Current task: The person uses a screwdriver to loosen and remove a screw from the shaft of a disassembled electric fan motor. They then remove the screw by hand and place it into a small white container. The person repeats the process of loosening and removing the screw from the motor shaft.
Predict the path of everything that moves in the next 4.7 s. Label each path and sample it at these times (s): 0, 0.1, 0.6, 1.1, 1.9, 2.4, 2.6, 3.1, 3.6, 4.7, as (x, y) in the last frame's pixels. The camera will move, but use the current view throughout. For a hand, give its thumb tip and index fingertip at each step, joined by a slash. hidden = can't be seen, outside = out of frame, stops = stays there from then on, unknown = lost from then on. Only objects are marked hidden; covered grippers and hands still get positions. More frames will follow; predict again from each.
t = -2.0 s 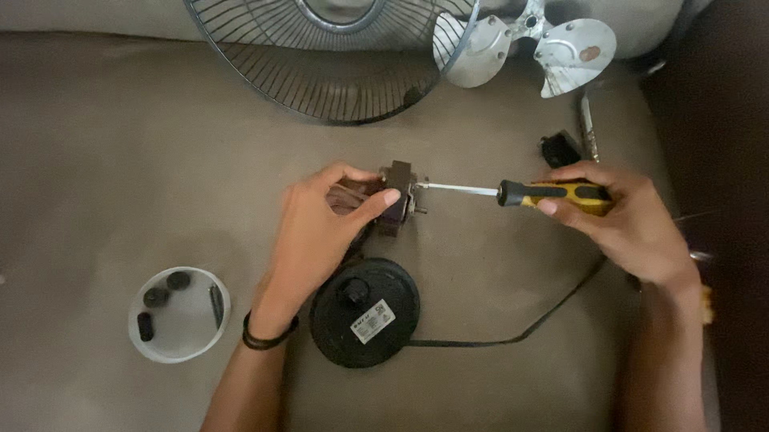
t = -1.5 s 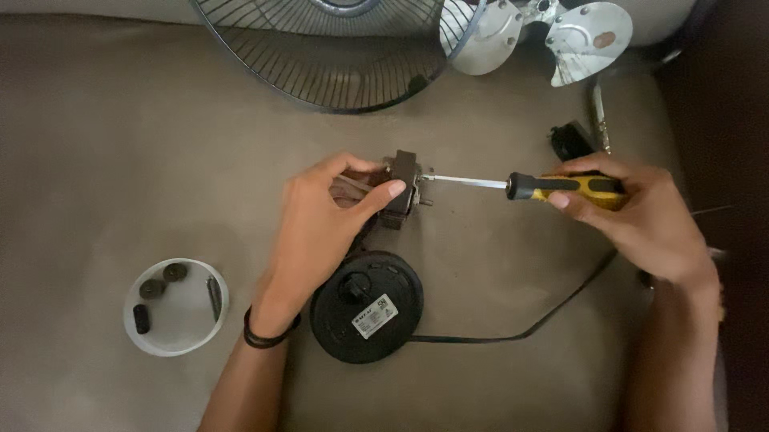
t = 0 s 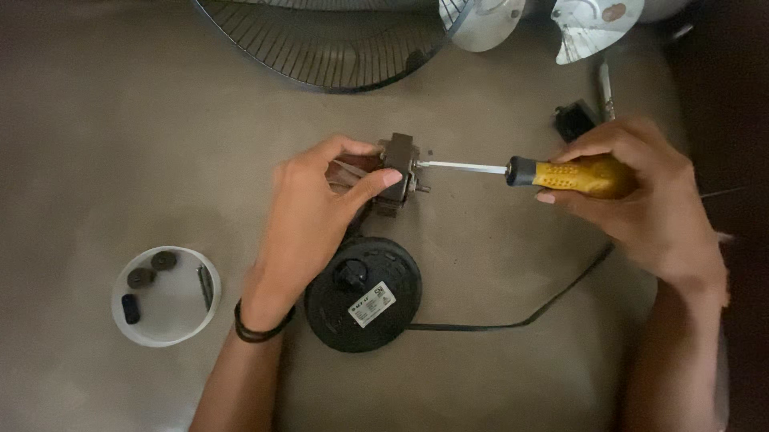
yellow and black screwdriver: (529, 173) (528, 174) (522, 179) (519, 178) (520, 187) (520, 189) (525, 190) (525, 194) (529, 197) (508, 185)
brown metal fan motor: (394, 174) (396, 175) (395, 172) (393, 173) (406, 179) (407, 182) (410, 183) (408, 182) (409, 184) (397, 177)
small metal screw: (419, 164) (421, 166) (417, 162) (416, 164) (430, 178) (431, 184) (436, 186) (437, 185) (441, 194) (420, 176)
left hand: (395, 178)/(376, 154) (396, 176)/(375, 151) (395, 175)/(376, 148) (393, 173)/(378, 150) (402, 191)/(386, 161) (391, 177)/(394, 162) (396, 179)/(394, 167) (395, 176)/(393, 161) (399, 187)/(400, 171) (379, 167)/(378, 158)
right hand: (553, 195)/(564, 157) (553, 197)/(562, 156) (541, 205)/(550, 165) (539, 201)/(548, 167) (529, 210)/(540, 175) (523, 219)/(534, 178) (533, 204)/(540, 178) (525, 217)/(547, 186) (528, 214)/(537, 188) (502, 210)/(518, 171)

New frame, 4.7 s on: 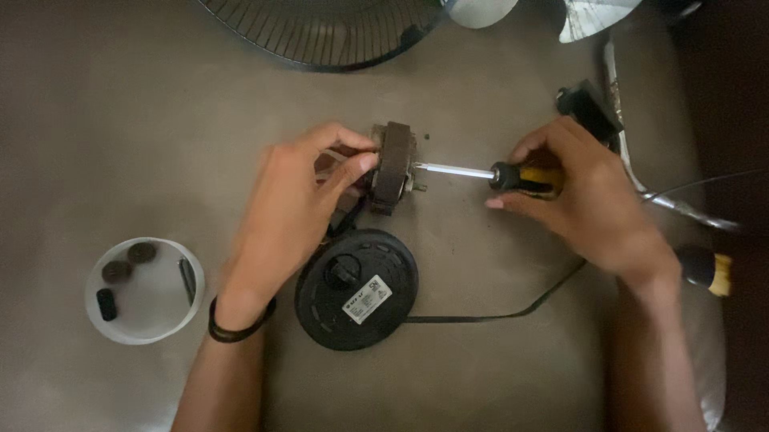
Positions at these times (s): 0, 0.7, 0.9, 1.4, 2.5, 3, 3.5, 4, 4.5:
yellow and black screwdriver: (506, 176) (507, 180) (508, 180) (507, 182) (506, 184) (508, 185) (517, 188) (517, 173) (524, 183)
right hand: (498, 202)/(516, 163) (514, 197)/(519, 162) (516, 199)/(522, 169) (506, 206)/(504, 161) (505, 205)/(501, 172) (501, 208)/(509, 168) (530, 207)/(529, 171) (529, 195)/(536, 160) (536, 214)/(550, 176)

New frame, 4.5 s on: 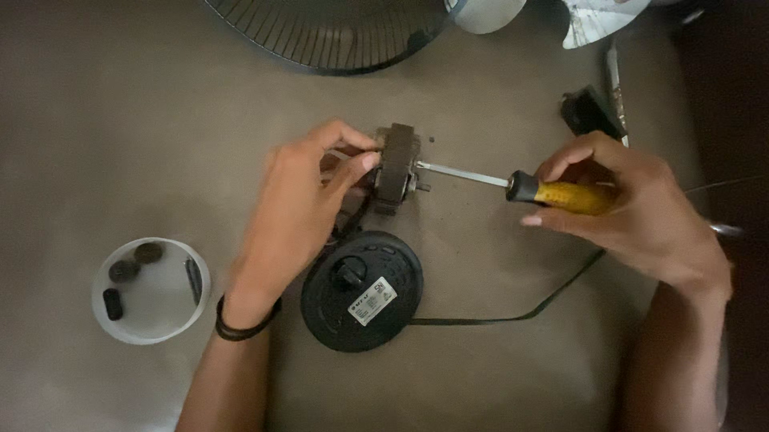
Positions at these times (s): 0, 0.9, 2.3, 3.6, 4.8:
yellow and black screwdriver: (524, 187) (533, 170) (525, 166) (523, 177) (525, 167)
right hand: (536, 218)/(549, 180) (566, 176)/(587, 139) (580, 164)/(584, 133) (618, 141)/(564, 152) (588, 174)/(588, 136)

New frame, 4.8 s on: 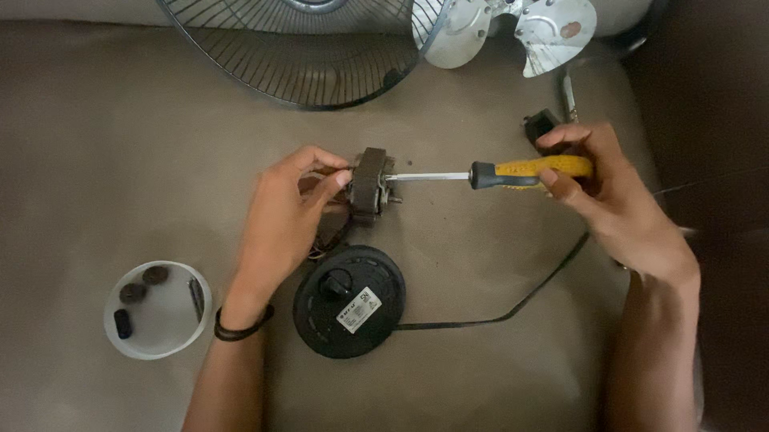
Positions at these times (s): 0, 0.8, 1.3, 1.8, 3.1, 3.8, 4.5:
right hand: (547, 177)/(544, 143) (554, 154)/(527, 153) (532, 186)/(535, 148) (523, 208)/(530, 167) (524, 209)/(534, 156) (536, 171)/(525, 171) (527, 203)/(531, 164)

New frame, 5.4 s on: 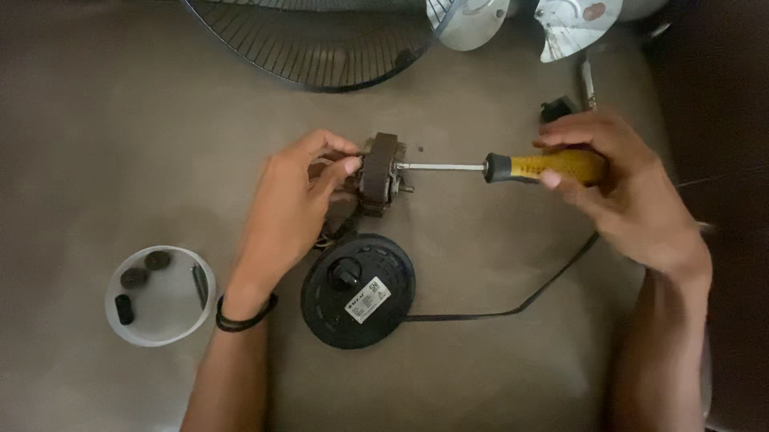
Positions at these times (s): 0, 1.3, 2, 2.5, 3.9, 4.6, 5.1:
yellow and black screwdriver: (505, 168) (499, 175) (498, 180) (497, 179) (497, 183) (500, 188) (497, 190)
right hand: (540, 181)/(542, 139) (528, 199)/(533, 151) (528, 201)/(529, 157) (526, 207)/(523, 159) (524, 202)/(524, 165) (524, 211)/(524, 168) (521, 214)/(521, 189)

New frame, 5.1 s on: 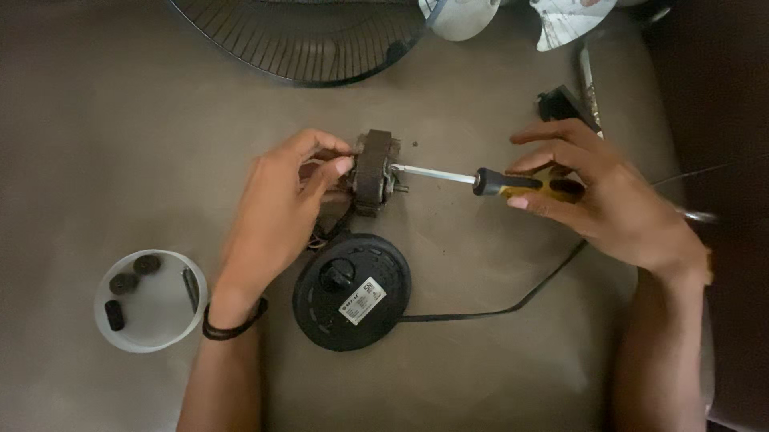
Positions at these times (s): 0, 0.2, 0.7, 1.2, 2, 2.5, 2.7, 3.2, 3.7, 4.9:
brown metal fan motor: (373, 172) (372, 172) (372, 171) (373, 173) (383, 180) (391, 183) (393, 186) (385, 182) stops
small metal screw: (395, 167) (395, 167) (395, 168) (396, 169) (409, 188) (418, 200) (421, 205) (410, 196) (414, 196) (413, 202)
left hand: (344, 160)/(347, 153) (348, 159)/(348, 152) (345, 163)/(349, 155) (346, 163)/(346, 156) (364, 175)/(359, 168) (377, 189)/(371, 181) (382, 185)/(377, 174) (380, 195)/(400, 178) (380, 194)/(381, 182) (378, 196)/(378, 187)

